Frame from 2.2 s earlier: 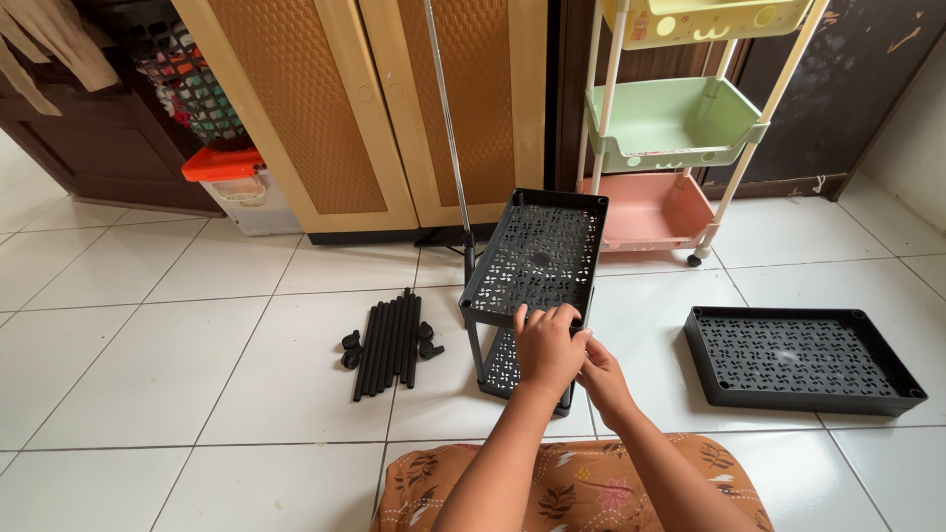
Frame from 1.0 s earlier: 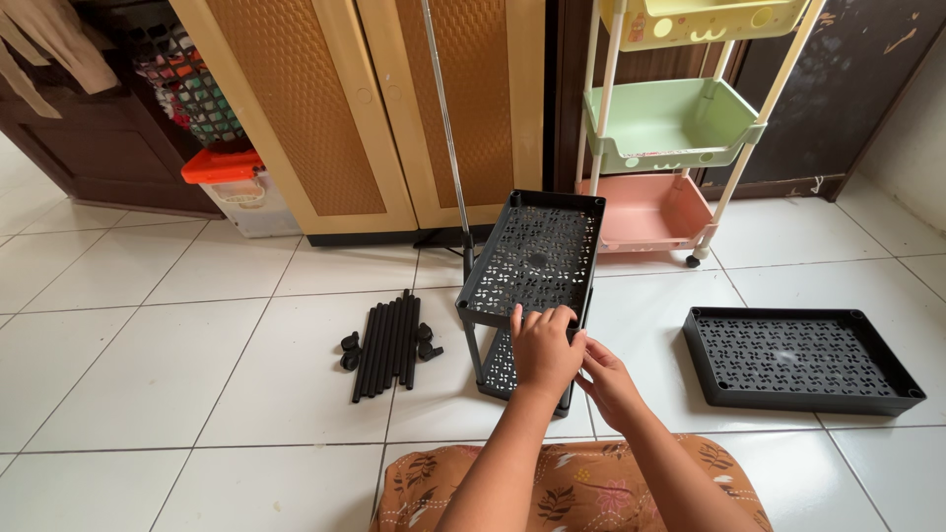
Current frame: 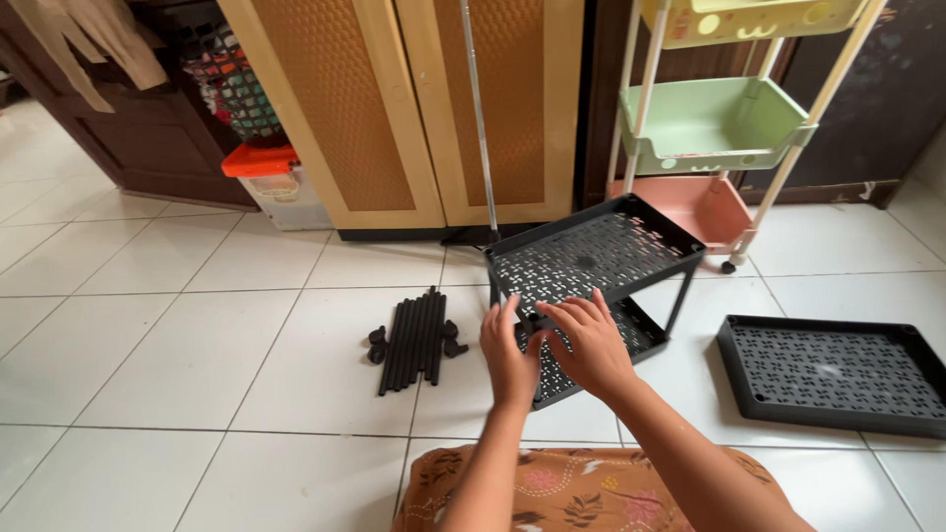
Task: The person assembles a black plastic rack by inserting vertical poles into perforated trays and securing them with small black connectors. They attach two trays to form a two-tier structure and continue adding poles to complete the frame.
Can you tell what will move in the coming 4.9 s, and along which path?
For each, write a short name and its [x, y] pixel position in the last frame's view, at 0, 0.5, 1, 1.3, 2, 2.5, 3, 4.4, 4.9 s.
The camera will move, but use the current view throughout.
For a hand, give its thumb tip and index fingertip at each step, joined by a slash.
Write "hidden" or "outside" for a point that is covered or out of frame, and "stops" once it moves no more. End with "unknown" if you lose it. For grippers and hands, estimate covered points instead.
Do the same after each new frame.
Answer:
black two-tier plastic rack: [588, 288] [587, 280] [588, 284] [574, 292] [569, 314] [569, 312] [571, 313] [567, 316] [573, 322]
left hand: [542, 331]/[515, 304] [527, 338]/[526, 331] [515, 316]/[505, 306] [500, 300]/[483, 292] [472, 277]/[470, 304] [471, 278]/[471, 301] [470, 278]/[474, 301] [469, 251]/[478, 269] [475, 249]/[473, 267]
right hand: [549, 335]/[540, 303] [523, 329]/[511, 311] [529, 336]/[519, 319] [605, 302]/[605, 272] [674, 262]/[679, 299] [679, 263]/[679, 295] [680, 265]/[679, 299] [639, 250]/[650, 230] [651, 229]/[657, 238]

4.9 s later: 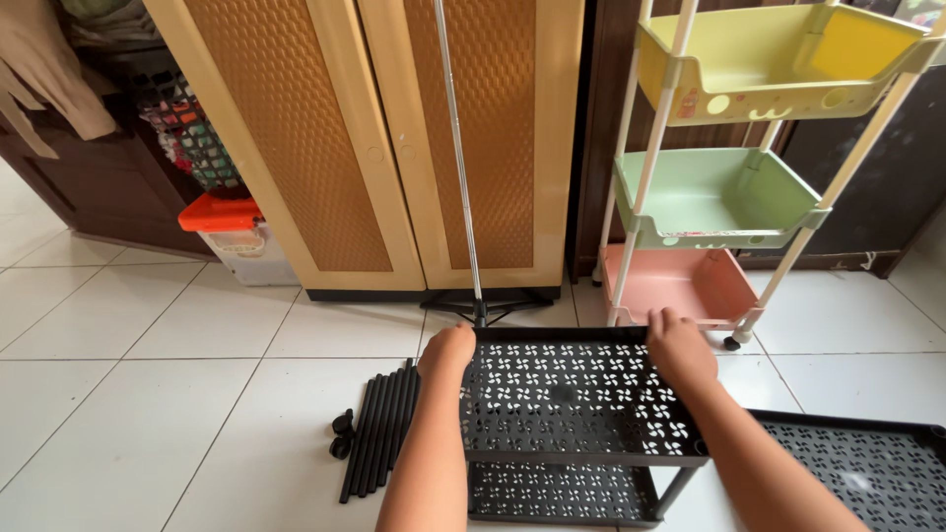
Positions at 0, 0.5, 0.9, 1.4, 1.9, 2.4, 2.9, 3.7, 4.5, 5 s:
left hand: [457, 324]/[455, 342] [460, 306]/[461, 330] [462, 308]/[463, 332] [462, 310]/[464, 335] [446, 320]/[441, 335] [445, 368]/[449, 399] [440, 368]/[452, 399] [439, 368]/[452, 400] [438, 371]/[453, 412] [447, 375]/[443, 388]
right hand: [653, 313]/[659, 320] [641, 324]/[648, 334] [647, 332]/[648, 338] [648, 332]/[648, 340] [670, 315]/[673, 338] [671, 378]/[676, 402] [681, 373]/[673, 408] [680, 372]/[671, 409] [676, 372]/[669, 393] [686, 374]/[698, 381]

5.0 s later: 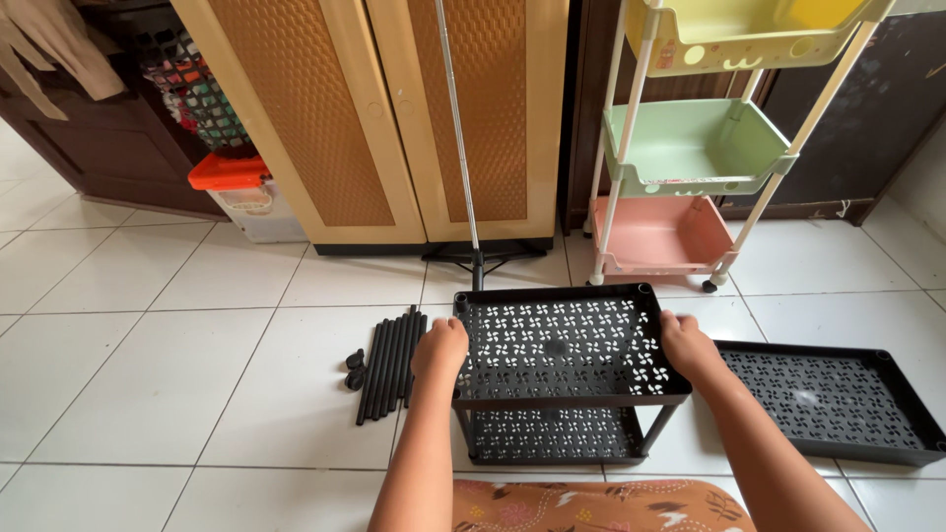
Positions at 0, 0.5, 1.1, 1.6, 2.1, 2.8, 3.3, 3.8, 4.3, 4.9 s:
black pole: hidden hidden hidden hidden hidden hidden [368, 382] [371, 372] [383, 334] [441, 288]
left hand: [449, 318]/[445, 331] [458, 297]/[458, 297] [455, 295]/[457, 299] [456, 298]/[455, 302] [445, 334]/[439, 321] [373, 393]/[375, 380] [394, 418]/[391, 407] [373, 415]/[366, 406] [386, 383]/[377, 375] [452, 367]/[443, 348]
right hand: [667, 313]/[679, 320] [635, 293]/[646, 285] [628, 296]/[649, 295] [627, 302]/[652, 278] [509, 337]/[507, 300] [395, 401]/[385, 364] [421, 417]/[414, 378] [416, 415]/[412, 377] [395, 404]/[375, 361] [463, 388]/[463, 371]

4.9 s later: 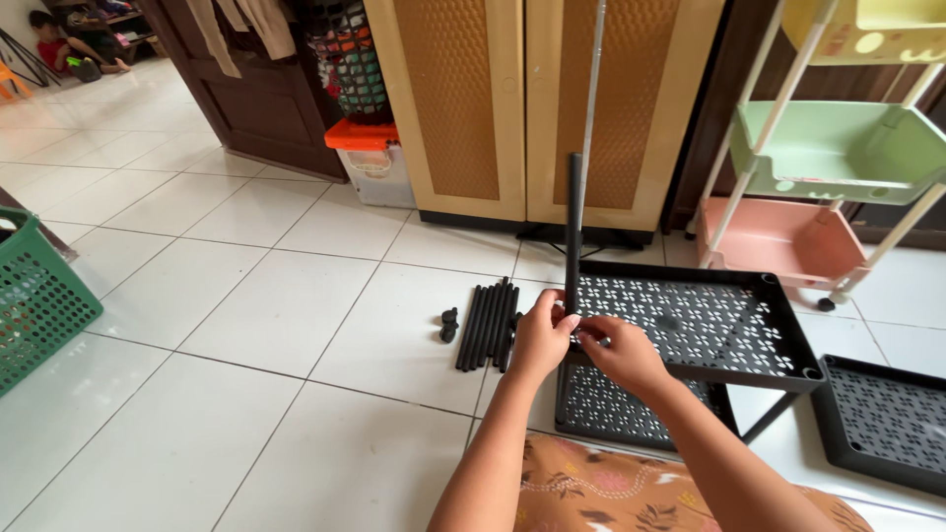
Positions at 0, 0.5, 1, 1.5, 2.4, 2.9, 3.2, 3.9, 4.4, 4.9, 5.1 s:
black pole: [573, 241] [581, 257] [580, 262] [566, 274] [587, 262] [580, 261] [579, 261] [578, 263] [577, 264] [576, 270] [576, 277]
left hand: [577, 315]/[568, 297] [580, 335]/[571, 317] [577, 338]/[569, 322] [581, 335]/[567, 328] [611, 210]/[610, 212] [601, 209]/[601, 214] [600, 208]/[600, 215] [598, 211]/[599, 219] [593, 212]/[599, 235] [589, 218]/[588, 246] [590, 231]/[588, 237]
right hand: [583, 337]/[582, 323] [579, 356]/[580, 344] [575, 353]/[580, 345] [572, 355]/[578, 343] [575, 356]/[581, 347] [575, 356]/[578, 345] stops

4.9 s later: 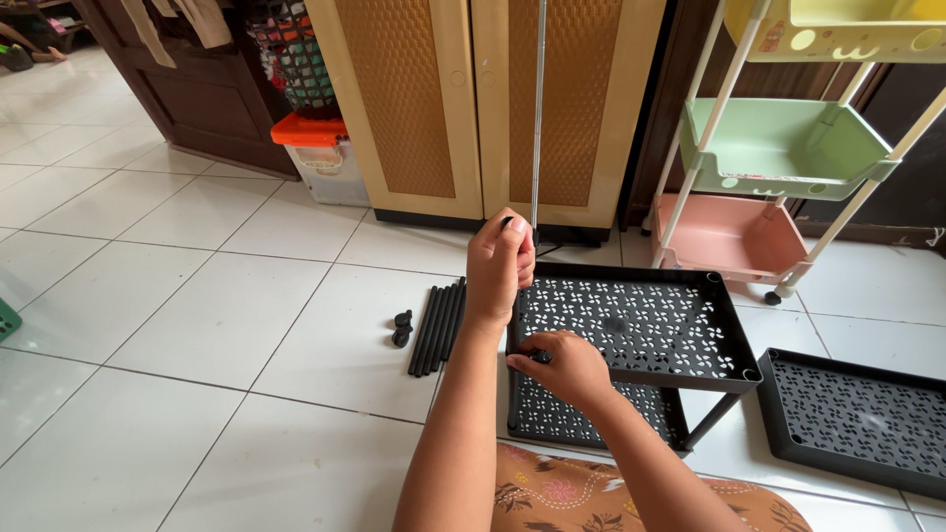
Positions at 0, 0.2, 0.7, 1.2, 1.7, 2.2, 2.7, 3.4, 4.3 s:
left hand: [520, 220]/[521, 249] [521, 234]/[523, 239] [526, 286]/[519, 284] [523, 287]/[522, 285] [522, 289]/[521, 284] [521, 291]/[519, 285] [523, 294]/[511, 277] [524, 295]/[513, 278] [522, 282]/[518, 278]
right hand: [510, 361]/[525, 356] [511, 362]/[524, 354] [527, 366]/[530, 351] [527, 366]/[531, 353] [527, 366]/[533, 354] [527, 295]/[524, 267] [493, 278]/[479, 287] [493, 284]/[490, 291] [528, 315]/[521, 276]

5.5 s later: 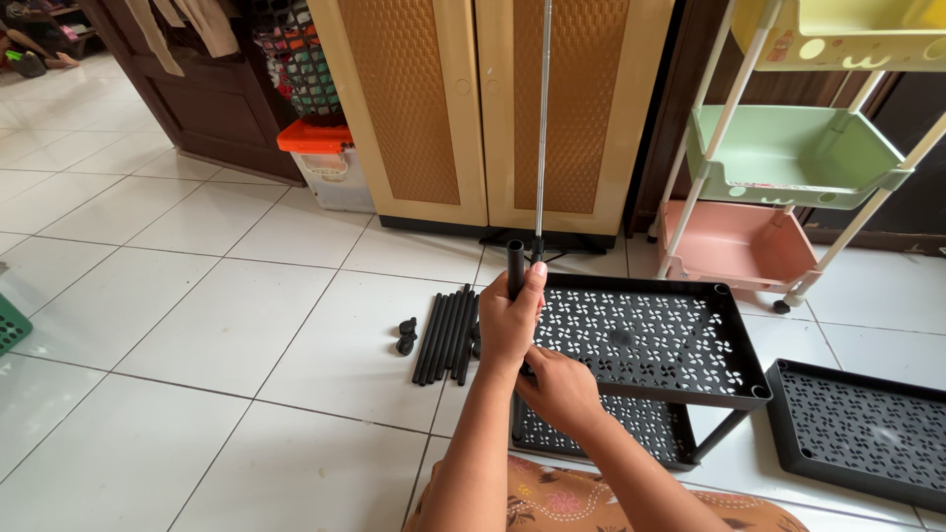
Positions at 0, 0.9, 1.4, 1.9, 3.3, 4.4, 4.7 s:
black two-tier plastic rack: [627, 364] [632, 360] [685, 347] [685, 315] [630, 333] stops
black pole: [516, 296] [634, 179] stops
bunch of black poles: [446, 335] [446, 335] [446, 335] [446, 335] [466, 352] [500, 365] [499, 364]
black caster wheel: [406, 327] [406, 327] [406, 327] [406, 327] [427, 342] [467, 362] [467, 362]
black caster wheel: [405, 344] [405, 344] [405, 344] [405, 344] hidden hidden [470, 391]
black caster wheel: [481, 332] [481, 332] [481, 332] [481, 332] [493, 345] [543, 371] [538, 370]
black caster wheel: [482, 351] [482, 351] [482, 351] [482, 351] hidden [534, 395] [533, 391]
left hand: [539, 270]/[536, 300] [744, 405]/[735, 407] [697, 338]/[666, 353] [685, 348]/[673, 346] [445, 347]/[434, 335] [477, 393]/[472, 384] [484, 400]/[481, 396]
right hand: [514, 378]/[523, 359] [751, 389]/[745, 364] [735, 429]/[745, 402] [678, 369]/[688, 362] [483, 374]/[485, 346] [530, 399]/[537, 371] [530, 403]/[536, 373]

